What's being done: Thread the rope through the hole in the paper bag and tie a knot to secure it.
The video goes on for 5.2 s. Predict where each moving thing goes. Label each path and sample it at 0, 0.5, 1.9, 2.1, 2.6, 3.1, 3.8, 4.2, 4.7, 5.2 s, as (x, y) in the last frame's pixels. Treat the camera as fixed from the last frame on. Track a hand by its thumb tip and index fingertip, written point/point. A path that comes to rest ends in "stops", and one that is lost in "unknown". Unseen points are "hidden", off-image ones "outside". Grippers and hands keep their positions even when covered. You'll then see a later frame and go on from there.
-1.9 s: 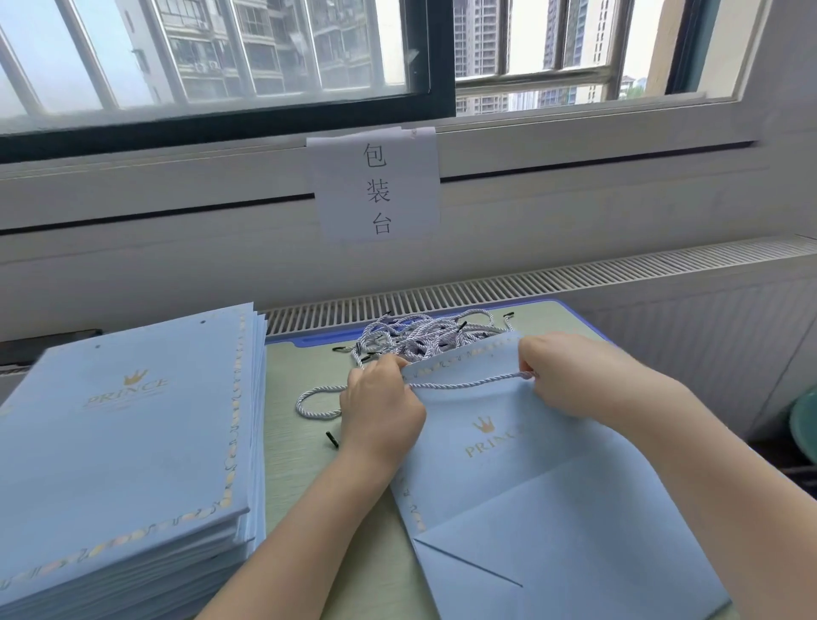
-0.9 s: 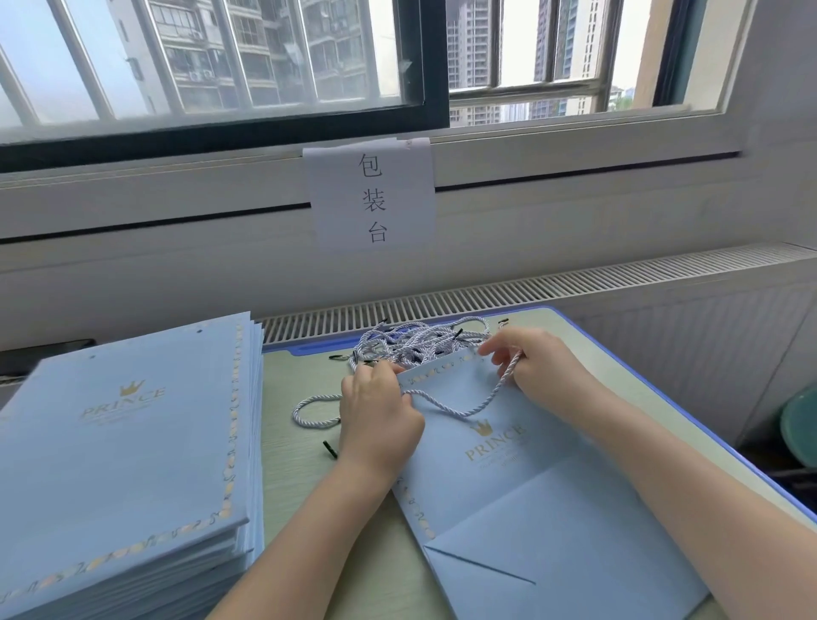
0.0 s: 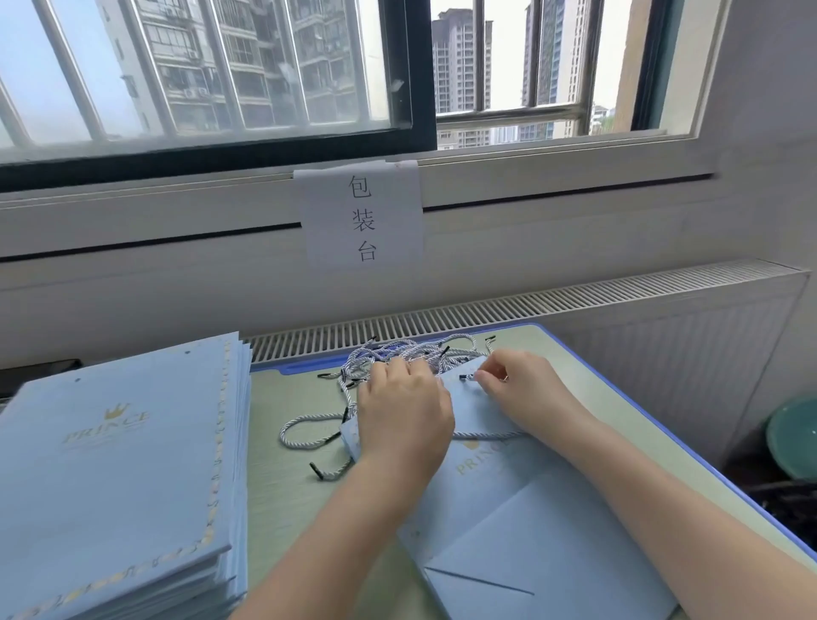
light blue paper bag: (517, 501) (516, 507) (512, 499) (510, 498) (511, 502) (513, 493) (520, 482) (516, 475) (453, 406) (445, 305)
blue-white twisted rope: (498, 436) (503, 447) (482, 445) (480, 446) (476, 453) (484, 454) (485, 445) (488, 447) (429, 364) (465, 255)
left hand: (429, 370)/(420, 373) (454, 370)/(438, 358) (442, 353)/(446, 354) (450, 344)/(450, 350) (460, 347)/(450, 364) (459, 357)/(461, 355) (450, 341)/(450, 333) (459, 342)/(445, 357) (376, 260)/(376, 255) (518, 405)/(499, 267)
right hand: (485, 367)/(480, 373) (490, 361)/(478, 360) (456, 358)/(474, 318) (454, 356)/(471, 317) (470, 340)/(461, 322) (477, 325)/(469, 319) (483, 320)/(473, 313) (487, 317)/(477, 314) (491, 306)/(507, 328) (538, 275)/(527, 292)

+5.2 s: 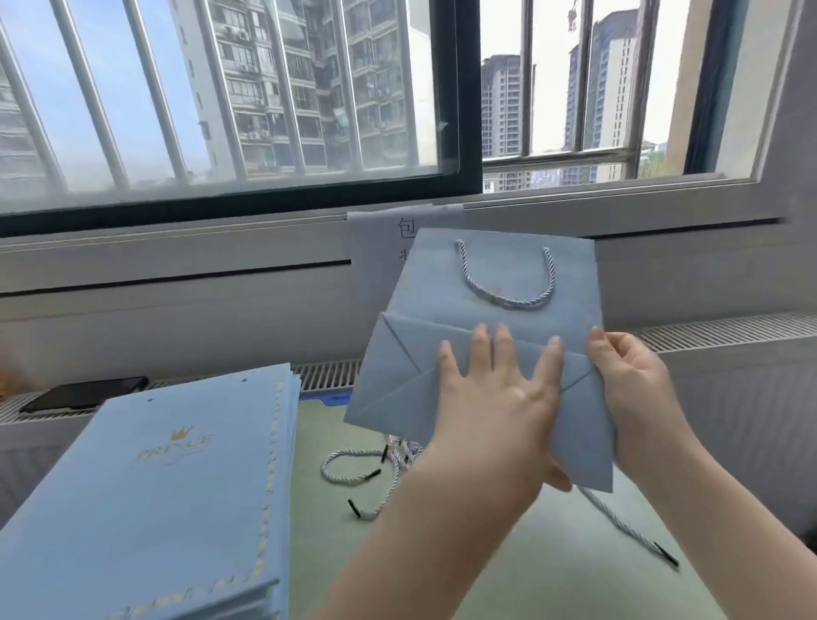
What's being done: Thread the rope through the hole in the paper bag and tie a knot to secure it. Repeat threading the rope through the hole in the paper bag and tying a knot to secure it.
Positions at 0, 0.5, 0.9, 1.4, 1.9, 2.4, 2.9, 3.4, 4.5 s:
light blue paper bag: (492, 352) (439, 361) outside (444, 403) (571, 311) (548, 379) (581, 366) (532, 407) (541, 405)
blue-white twisted rope: (622, 522) (622, 522) (622, 522) (622, 522) (622, 522) (503, 471) (474, 479) (474, 479) (435, 503)
pile of blue-white ropes: (398, 460) (398, 460) (398, 460) (398, 460) (440, 430) (368, 447) (346, 451) (344, 450) (339, 474)
left hand: (567, 462)/(548, 318) (391, 389)/(434, 319) (80, 396)/(70, 403) (383, 420)/(393, 409) (573, 464)/(565, 407) (449, 447)/(429, 436) (436, 436)/(416, 423) (401, 450)/(400, 425) (284, 496)/(276, 465)
right hand: (587, 327)/(576, 343) (551, 352)/(509, 353) (516, 374)/(499, 373) (508, 401)/(480, 397) (598, 366)/(585, 355) (598, 392)/(579, 367) (656, 353)/(662, 344) (531, 446)/(566, 434) (438, 498)/(440, 493)

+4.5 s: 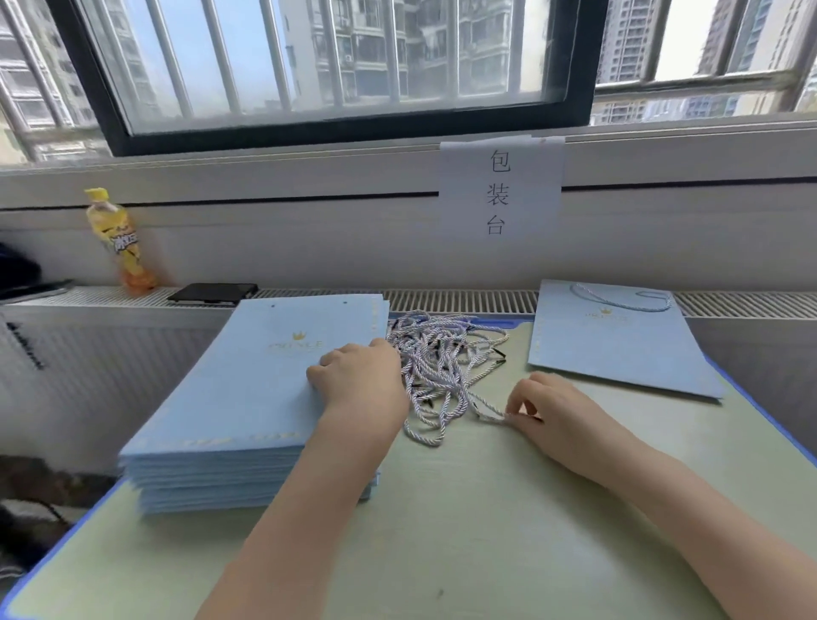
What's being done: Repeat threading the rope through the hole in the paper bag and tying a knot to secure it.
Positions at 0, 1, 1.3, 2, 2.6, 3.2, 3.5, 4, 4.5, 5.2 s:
light blue paper bag: (274, 371) (450, 375) (580, 379) (595, 474) (629, 526) (623, 531) (620, 525) (618, 527) (618, 524) (619, 518)
blue-white twisted rope: (498, 417) hidden hidden (675, 310) (673, 402) (664, 394) (662, 391) (676, 405) (686, 410) (675, 407)
left hand: (375, 383)/(368, 360) (558, 487)/(587, 454) (532, 342)/(514, 315) (485, 369)/(480, 340) (501, 373)/(502, 359) (506, 382)/(516, 377) (501, 374)/(522, 377) (500, 377)/(524, 374) (499, 371)/(522, 366) (499, 365)/(522, 361)
right hand: (504, 410)/(506, 407) (563, 320)/(551, 358) (655, 315)/(625, 332) (702, 277)/(705, 235) (564, 358)/(538, 363) (531, 383)/(533, 387) (530, 388)/(539, 395) (522, 396)/(526, 392) (527, 368)/(536, 377) (522, 369)/(525, 373)

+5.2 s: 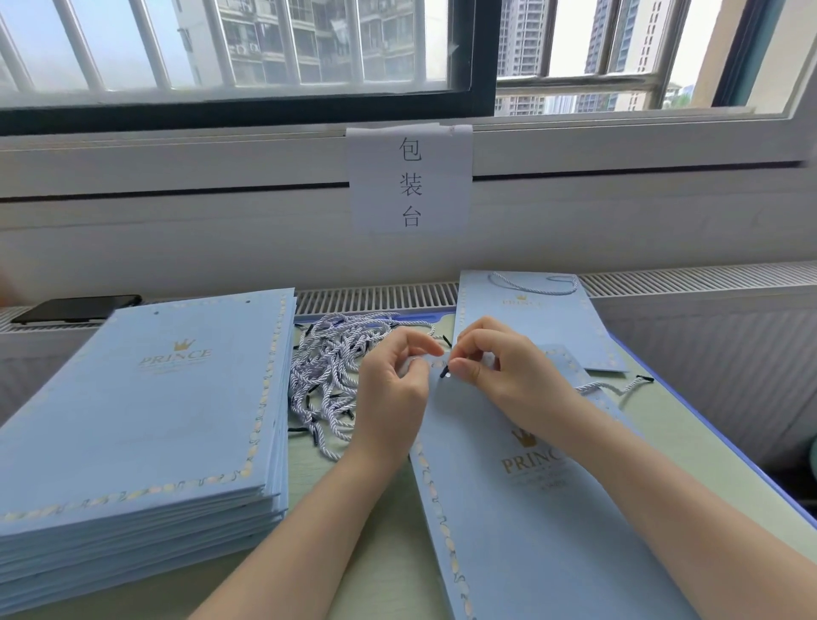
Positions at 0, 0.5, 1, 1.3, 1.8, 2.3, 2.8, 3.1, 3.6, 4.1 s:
light blue paper bag: (549, 501) (549, 499) (553, 496) (547, 497) (549, 494) (547, 497) (564, 481) (563, 474) (553, 495) (550, 505)
blue-white twisted rope: (591, 387) (596, 388) (608, 381) (600, 386) (483, 390) (477, 385) (523, 327) (535, 329) (521, 342) (527, 444)
left hand: (421, 363)/(443, 357) (416, 364)/(444, 359) (455, 376)/(456, 337) (450, 377)/(434, 368) (445, 386)/(444, 363) (441, 381)/(435, 376) (426, 387)/(440, 372) (430, 383)/(442, 356) (404, 365)/(382, 378) (455, 389)/(436, 371)
right hand: (445, 366)/(448, 369) (443, 367)/(450, 356) (453, 360)/(450, 341) (447, 365)/(442, 355) (458, 351)/(450, 351) (486, 375)/(482, 378) (559, 290)/(545, 287) (573, 271)/(580, 314) (574, 269)/(565, 277) (500, 362)/(489, 363)

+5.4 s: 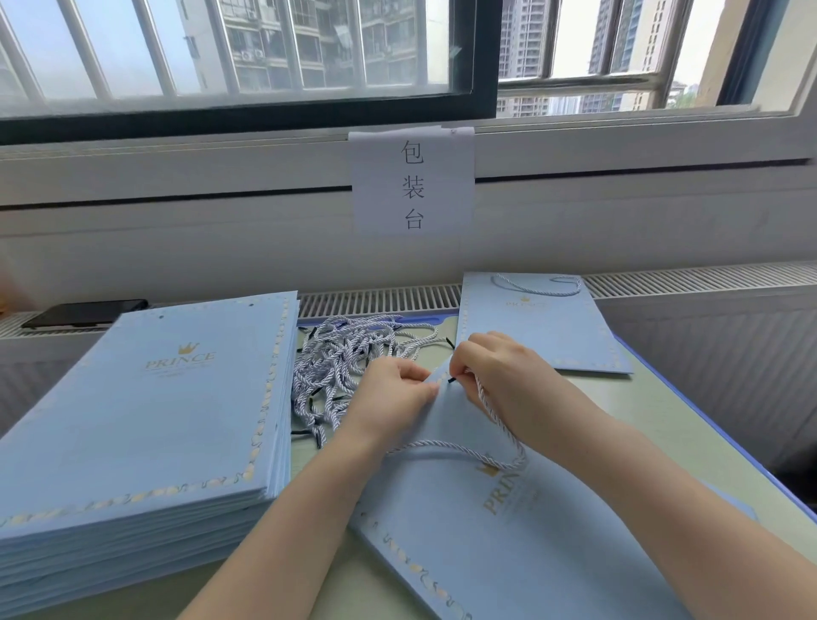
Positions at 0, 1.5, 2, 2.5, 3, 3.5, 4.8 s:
light blue paper bag: (543, 518) (534, 518) (542, 515) (553, 477) (559, 435) (566, 470) (567, 476)
blue-white twisted rope: (511, 467) (517, 478) (517, 468) (528, 437) (523, 402) (523, 429) (523, 429)
left hand: (437, 387)/(445, 387) (429, 406)/(462, 387) (437, 401)/(452, 384) (417, 330)/(431, 335) (512, 402)/(501, 416) (387, 388)/(387, 374) (450, 391)/(455, 372)
right hand: (468, 379)/(462, 381) (454, 371)/(449, 369) (464, 370)/(463, 333) (521, 308)/(511, 295) (599, 288)/(588, 280) (603, 339)/(597, 321) (602, 357)/(602, 365)

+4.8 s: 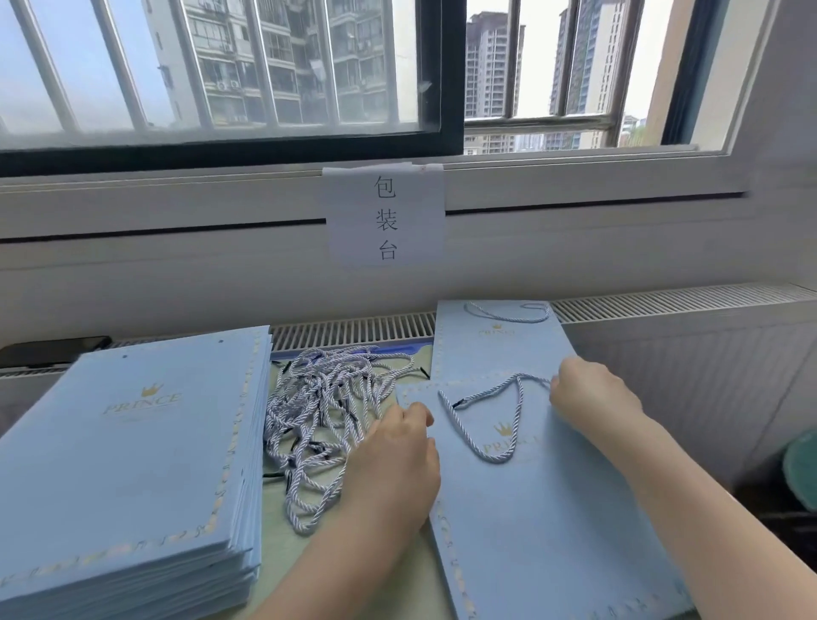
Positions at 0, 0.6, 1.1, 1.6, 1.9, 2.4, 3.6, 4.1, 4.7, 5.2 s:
light blue paper bag: (543, 505) (458, 416) (411, 482) (480, 507) (507, 534) (515, 543) (503, 550) (495, 552) stops
blue-white twisted rope: (498, 459) (438, 403) hidden hidden hidden hidden hidden hidden hidden hidden
blue-white twisted rope: (536, 380) (515, 276) (418, 378) (512, 362) (498, 338) (478, 323) (460, 402) (557, 427) (557, 428) (458, 401)
left hand: (425, 425)/(430, 405) (424, 393)/(434, 399) unknown
right hand: (571, 383)/(571, 391) (545, 293)/(491, 309) (442, 390)/(450, 377) (520, 357)/(516, 371) (508, 336)/(496, 333) (494, 323)/(483, 318) (449, 398)/(439, 398) (420, 399)/(425, 405) (409, 410)/(414, 420) (411, 406)/(422, 373)

